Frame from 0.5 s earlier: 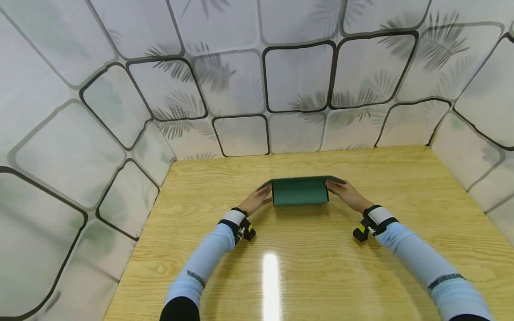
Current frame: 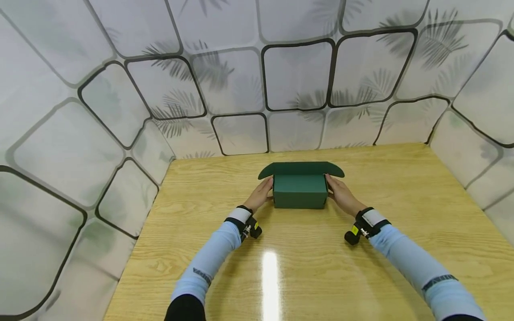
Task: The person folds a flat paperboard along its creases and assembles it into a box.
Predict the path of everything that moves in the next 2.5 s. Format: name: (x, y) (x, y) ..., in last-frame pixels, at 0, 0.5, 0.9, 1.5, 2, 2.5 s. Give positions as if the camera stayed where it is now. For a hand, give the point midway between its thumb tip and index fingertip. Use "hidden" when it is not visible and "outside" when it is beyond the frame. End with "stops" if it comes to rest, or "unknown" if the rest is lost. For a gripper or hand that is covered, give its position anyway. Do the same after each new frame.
left hand: (272, 177) (254, 170) (268, 174) (273, 172) (274, 175) (278, 183)

